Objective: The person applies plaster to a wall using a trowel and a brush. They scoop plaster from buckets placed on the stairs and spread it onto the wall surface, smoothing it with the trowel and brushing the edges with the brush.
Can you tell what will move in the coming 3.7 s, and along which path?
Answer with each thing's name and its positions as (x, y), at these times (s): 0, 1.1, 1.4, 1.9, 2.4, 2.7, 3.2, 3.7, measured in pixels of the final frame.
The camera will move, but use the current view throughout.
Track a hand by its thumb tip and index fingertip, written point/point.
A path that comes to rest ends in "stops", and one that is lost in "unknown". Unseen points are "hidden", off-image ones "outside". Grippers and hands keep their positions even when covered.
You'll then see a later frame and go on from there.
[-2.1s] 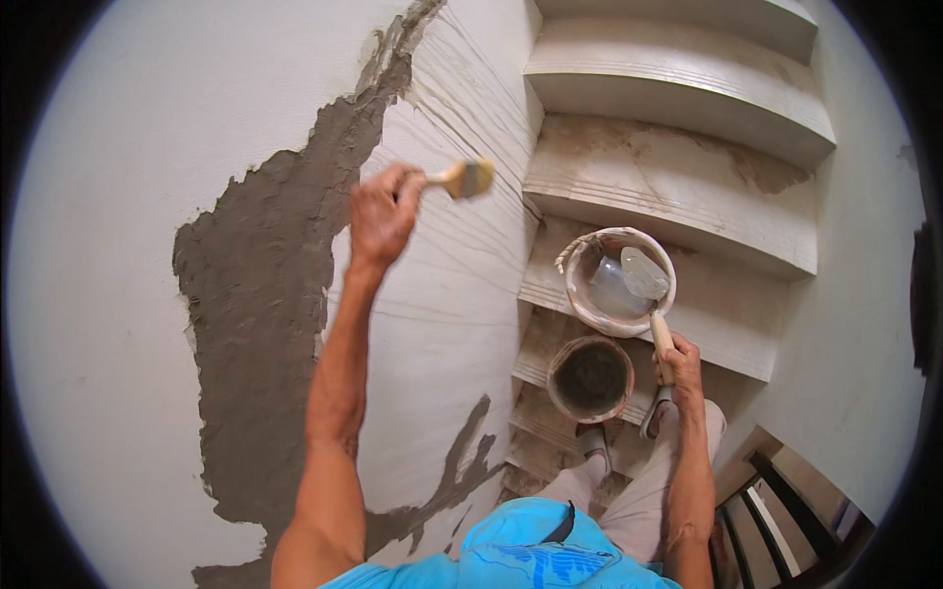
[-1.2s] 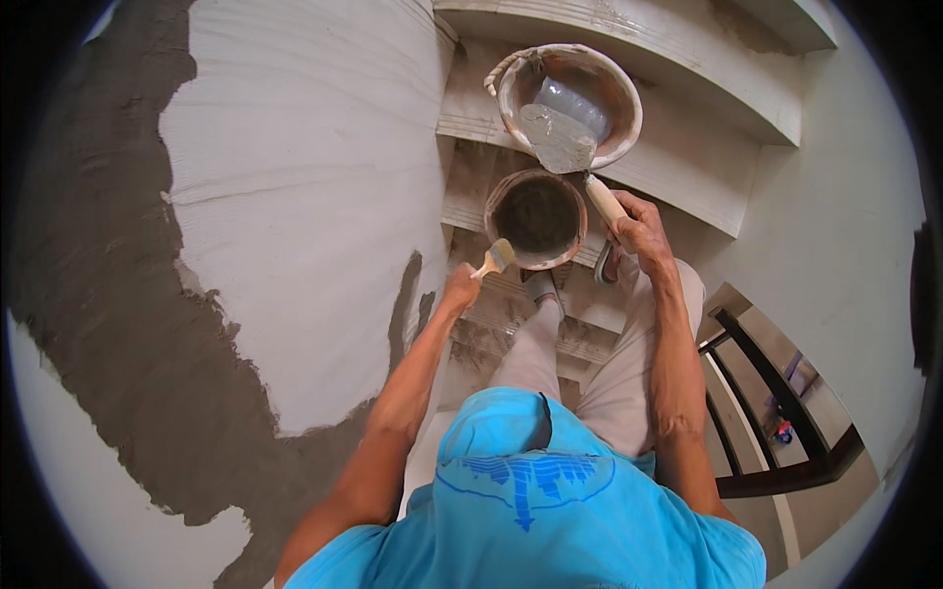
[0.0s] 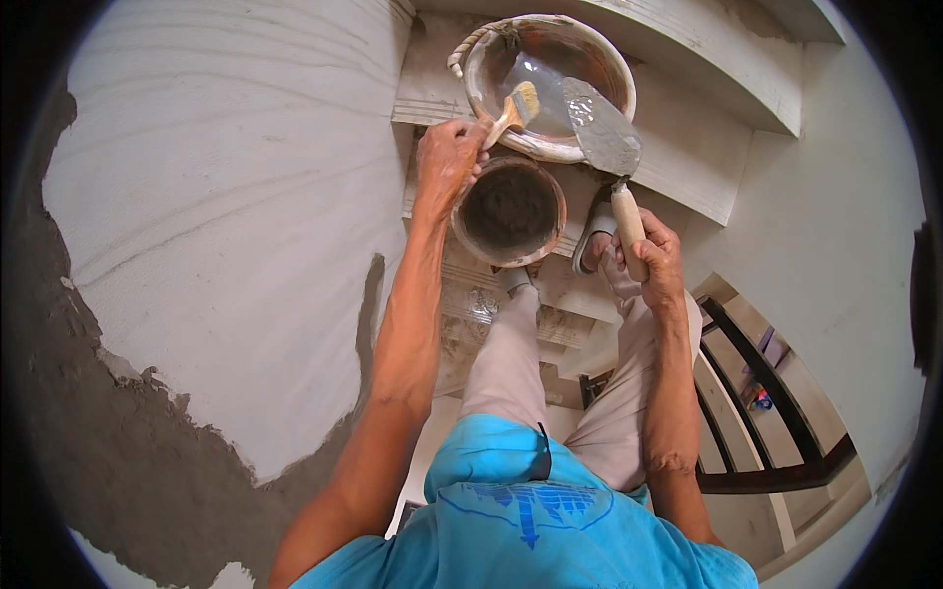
wooden-handled metal trowel: (604, 133) (630, 144) (625, 143) (664, 112) (741, 132) (763, 156) outside outside
orange bucket of mortar: (510, 211) (508, 213) (487, 242) (408, 291) outside outside outside outside
left hand: (487, 124)/(483, 136) (486, 239)/(475, 245) (461, 269)/(451, 264) (358, 347)/(353, 315) outside outside (478, 71)/(469, 92) unknown
right hand: (634, 244)/(619, 208) (652, 257)/(634, 227) (648, 258)/(629, 226) (675, 235)/(653, 198) (726, 254)/(721, 221) (754, 256)/(747, 224) (795, 91)/(776, 72) (768, 53)/(735, 36)

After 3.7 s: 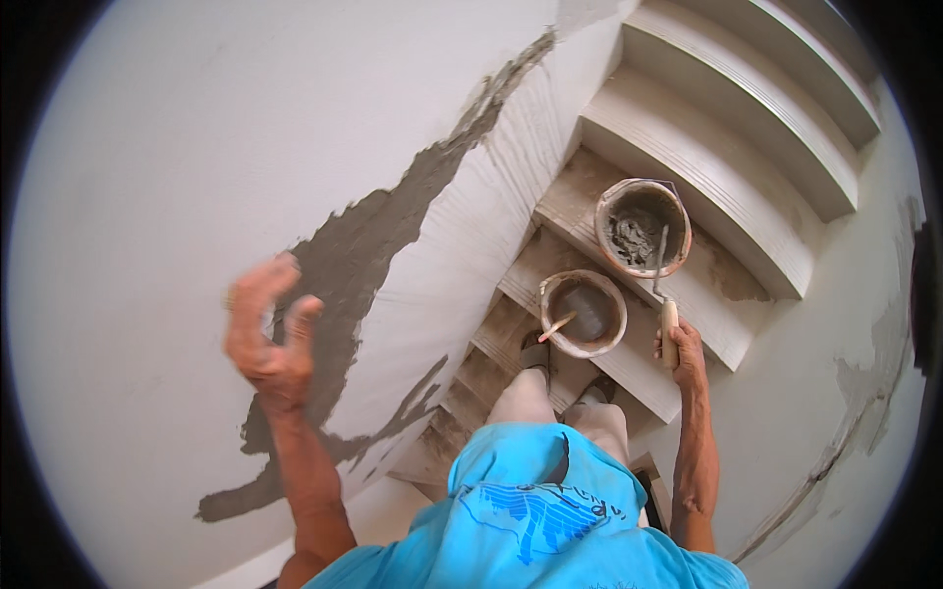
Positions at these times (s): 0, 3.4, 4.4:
wooden-handled metal trowel: (662, 261) (621, 229) (534, 99)
left hand: (316, 293)/(293, 274) (89, 169)/(62, 141) (68, 259)/(37, 240)
right hand: (667, 333)/(663, 321) (636, 289)/(626, 271) (550, 185)/(561, 144)

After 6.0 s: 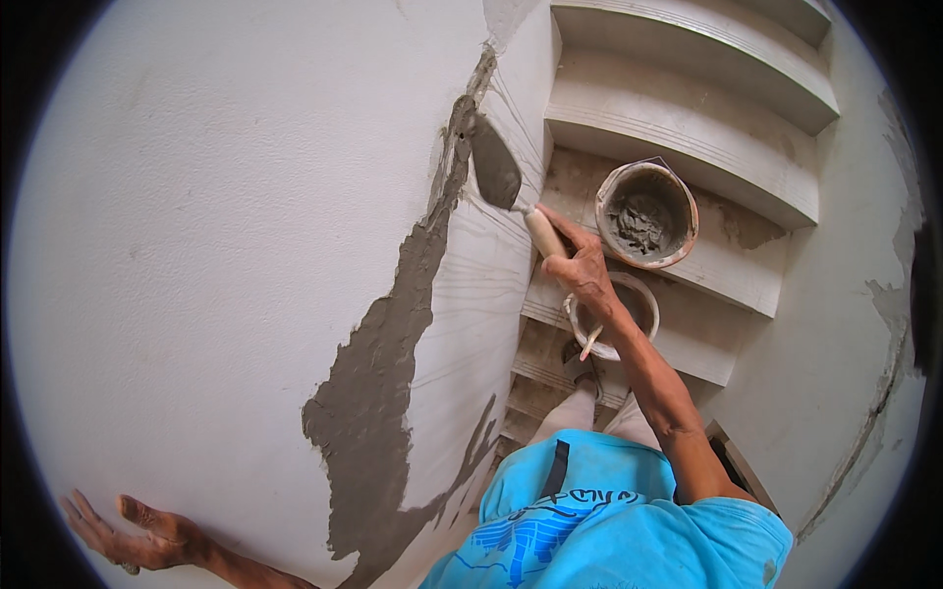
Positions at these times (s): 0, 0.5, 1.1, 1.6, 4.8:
wooden-handled metal trowel: (495, 165) (480, 129) (487, 140) (496, 215) (627, 232)
right hand: (550, 263)/(541, 207) (519, 220)/(517, 168) (542, 231)/(536, 179) (549, 306)/(548, 255) (670, 277)/(659, 259)

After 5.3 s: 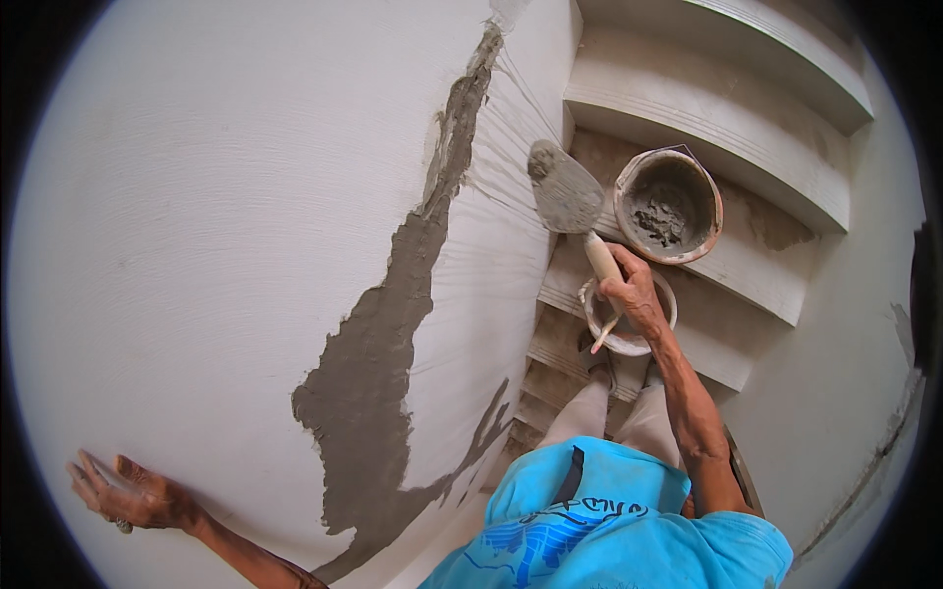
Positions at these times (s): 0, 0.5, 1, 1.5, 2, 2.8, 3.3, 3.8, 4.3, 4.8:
wooden-handled metal trowel: (564, 190) (501, 141) (473, 150) (470, 194) (452, 202) (458, 241) (463, 157) (486, 148) (463, 235) (450, 203)
right hand: (606, 287)/(595, 253) (555, 232)/(555, 184) (520, 254)/(521, 203) (527, 283)/(529, 232) (509, 293)/(504, 249) (532, 314)/(524, 268) (505, 261)/(509, 211) (535, 251)/(539, 201) (547, 292)/(533, 250) (502, 291)/(499, 245)

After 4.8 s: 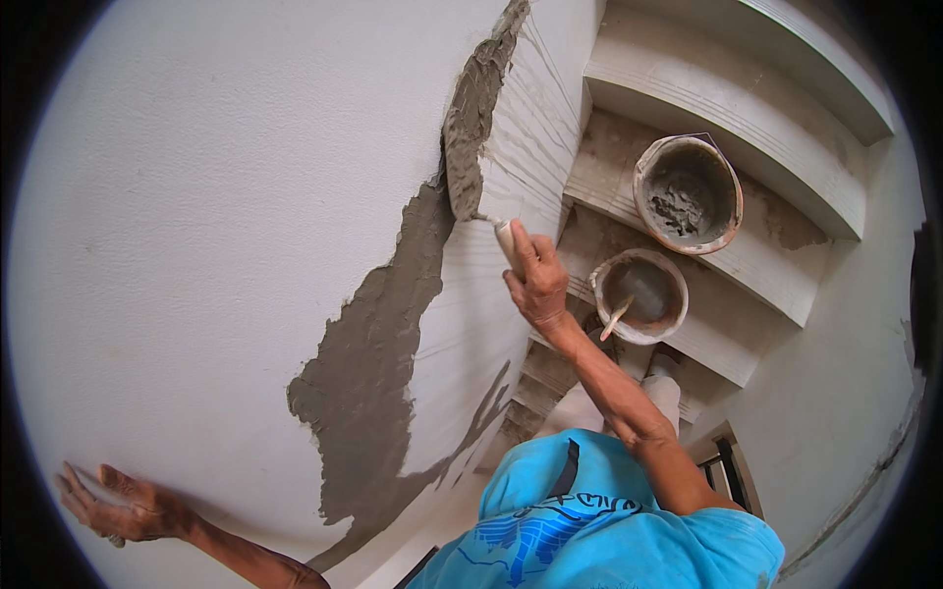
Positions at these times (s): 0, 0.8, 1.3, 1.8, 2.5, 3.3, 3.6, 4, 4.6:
wooden-handled metal trowel: (463, 177) (462, 204) (456, 209) (462, 223) (472, 240) (511, 185) (500, 151) (483, 217) (539, 54)
right hand: (514, 273)/(515, 224) (542, 280)/(527, 237) (518, 294)/(513, 249) (519, 313)/(515, 268) (534, 323)/(529, 277) (547, 292)/(555, 241) (539, 257)/(547, 204) (539, 306)/(539, 253) (564, 164)/(579, 113)

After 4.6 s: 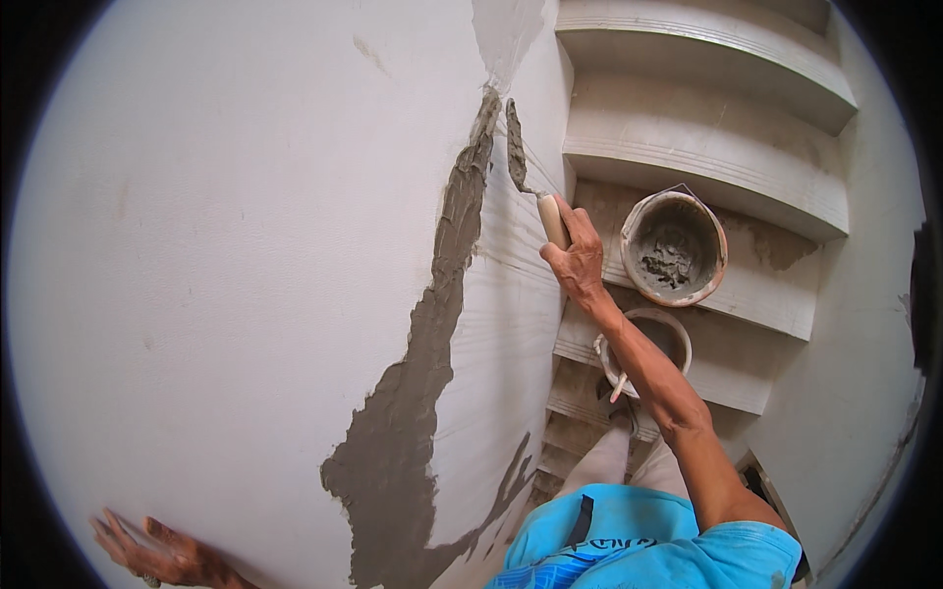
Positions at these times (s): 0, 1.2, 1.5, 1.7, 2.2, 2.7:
wooden-handled metal trowel: (516, 147) (507, 131) (501, 200) (524, 149) (512, 183) (504, 202)
right hand: (551, 249)/(558, 198) (557, 229)/(557, 175) (552, 290)/(551, 239) (560, 248)/(566, 196) (555, 277)/(559, 224) (544, 296)/(550, 244)

